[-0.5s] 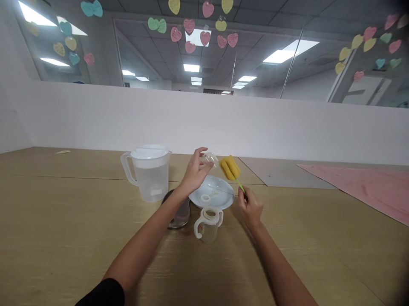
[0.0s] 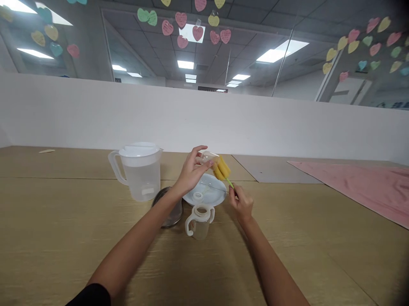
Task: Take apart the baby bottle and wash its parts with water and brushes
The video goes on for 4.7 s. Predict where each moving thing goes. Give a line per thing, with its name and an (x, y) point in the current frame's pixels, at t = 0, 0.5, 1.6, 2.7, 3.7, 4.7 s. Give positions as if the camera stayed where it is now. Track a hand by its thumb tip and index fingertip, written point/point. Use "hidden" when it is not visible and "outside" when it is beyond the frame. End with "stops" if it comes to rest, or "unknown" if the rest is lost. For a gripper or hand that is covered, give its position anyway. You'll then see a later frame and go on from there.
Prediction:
clear dome bottle cap: (209, 160) (204, 169) (164, 200) (168, 204) hidden (168, 197)
left hand: (213, 163)/(209, 151) (213, 177)/(216, 165) (167, 208)/(174, 198) (179, 206)/(181, 200) unknown

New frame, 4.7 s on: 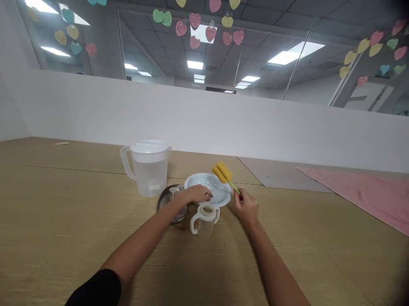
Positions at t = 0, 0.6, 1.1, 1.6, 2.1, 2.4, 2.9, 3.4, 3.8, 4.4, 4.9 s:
clear silicone nipple: hidden hidden hidden hidden (209, 176) (211, 165) (216, 167) (186, 180) (183, 187) (178, 202) (178, 206)

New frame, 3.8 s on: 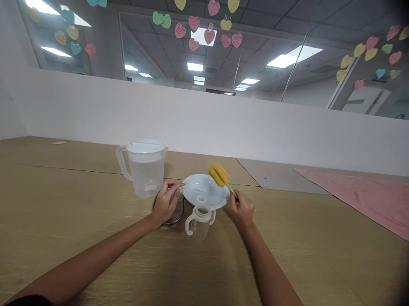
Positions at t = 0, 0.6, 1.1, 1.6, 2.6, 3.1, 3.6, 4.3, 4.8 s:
yellow sponge brush with green handle: (223, 180) (222, 181) (222, 181) (222, 180) (221, 181) (222, 181) (204, 192) (199, 194) (213, 187)
clear silicone nipple: (179, 188) (173, 203) (174, 207) (173, 209) (177, 211) stops
white screw collar ring: (201, 199) (201, 199) (201, 199) (201, 199) (201, 199) (206, 186) (189, 204) (181, 192) (202, 181)
left hand: (178, 190)/(184, 186) (174, 203)/(179, 202) (172, 210)/(180, 203) (175, 209)/(180, 201) (202, 193)/(205, 195) (202, 184)/(206, 183) (187, 193)/(191, 193) (179, 184)/(182, 184) (201, 181)/(205, 174)
right hand: (233, 194)/(231, 193) (232, 194)/(231, 194) (231, 194)/(230, 194) (231, 194)/(230, 194) (232, 194)/(230, 194) (232, 194)/(230, 195) (222, 199)/(221, 197) (220, 199)/(218, 196) (227, 196)/(225, 191)

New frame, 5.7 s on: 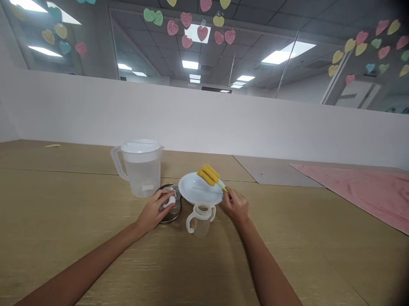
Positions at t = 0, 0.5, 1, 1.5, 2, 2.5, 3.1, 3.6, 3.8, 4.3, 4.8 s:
clear baby bottle with white handles: (201, 219) (201, 219) (201, 219) (201, 219) (201, 219) (201, 219) (201, 219) (201, 221) (196, 217) (177, 176) (186, 170)
left hand: (172, 203)/(175, 194) (173, 205)/(175, 196) (174, 206)/(179, 203) (171, 201)/(178, 199) (175, 207)/(177, 199) (173, 205)/(175, 197) (199, 228)/(196, 203) (208, 233)/(206, 211) (202, 223)/(200, 201) (178, 181)/(188, 166) (185, 172)/(198, 162)

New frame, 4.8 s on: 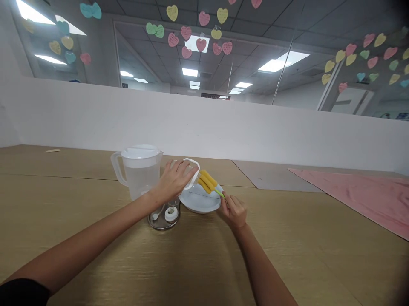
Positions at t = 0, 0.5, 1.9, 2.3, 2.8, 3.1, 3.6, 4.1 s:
clear baby bottle with white handles: (184, 175) (183, 174) (179, 168) (182, 174) (185, 172) (200, 178) (184, 170) (197, 184)
left hand: (184, 177)/(197, 167) (181, 179)/(198, 170) (179, 174)/(194, 164) (180, 181)/(197, 175) (188, 178)/(201, 178) (202, 181)/(213, 182) (183, 173)/(200, 170) (195, 187)/(210, 184)
right hand: (223, 197)/(222, 193) (222, 197)/(220, 193) (220, 196)/(220, 192) (221, 197)/(219, 194) (218, 195)/(216, 193) (219, 193)/(217, 190) (218, 193)/(218, 191) (215, 196)/(214, 193)

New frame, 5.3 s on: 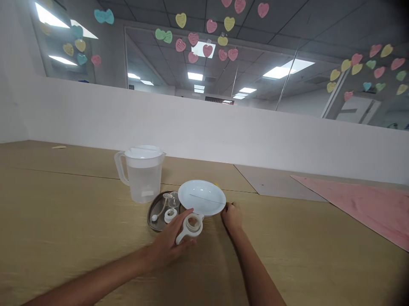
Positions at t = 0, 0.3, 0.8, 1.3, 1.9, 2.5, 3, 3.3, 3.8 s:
yellow sponge brush with green handle: (219, 190) (219, 188) (224, 209) stops
bottle straw with weighted ball: (162, 208) (162, 208) (162, 208) (162, 208) (162, 208) (164, 197) (166, 192) (163, 192) (179, 171)
thin wire straw brush: (206, 199) (206, 199) (206, 199) (206, 199) (202, 193) (205, 187) (212, 176) (213, 164) (224, 149)
left hand: (191, 239)/(191, 210) (193, 236)/(191, 205) (172, 208)/(175, 199) (174, 210)/(173, 210) (174, 209)/(170, 211) (166, 203)/(169, 207) (165, 201)/(167, 194) (162, 200)/(166, 194) (180, 176)/(183, 173)
right hand: (227, 207)/(224, 208) (225, 202)/(223, 202) (231, 196)/(225, 196) (219, 198)/(221, 209) (212, 200)/(209, 200) (214, 196)/(206, 196) (212, 176)/(206, 179) (210, 169)/(202, 167) (221, 146)/(213, 156)

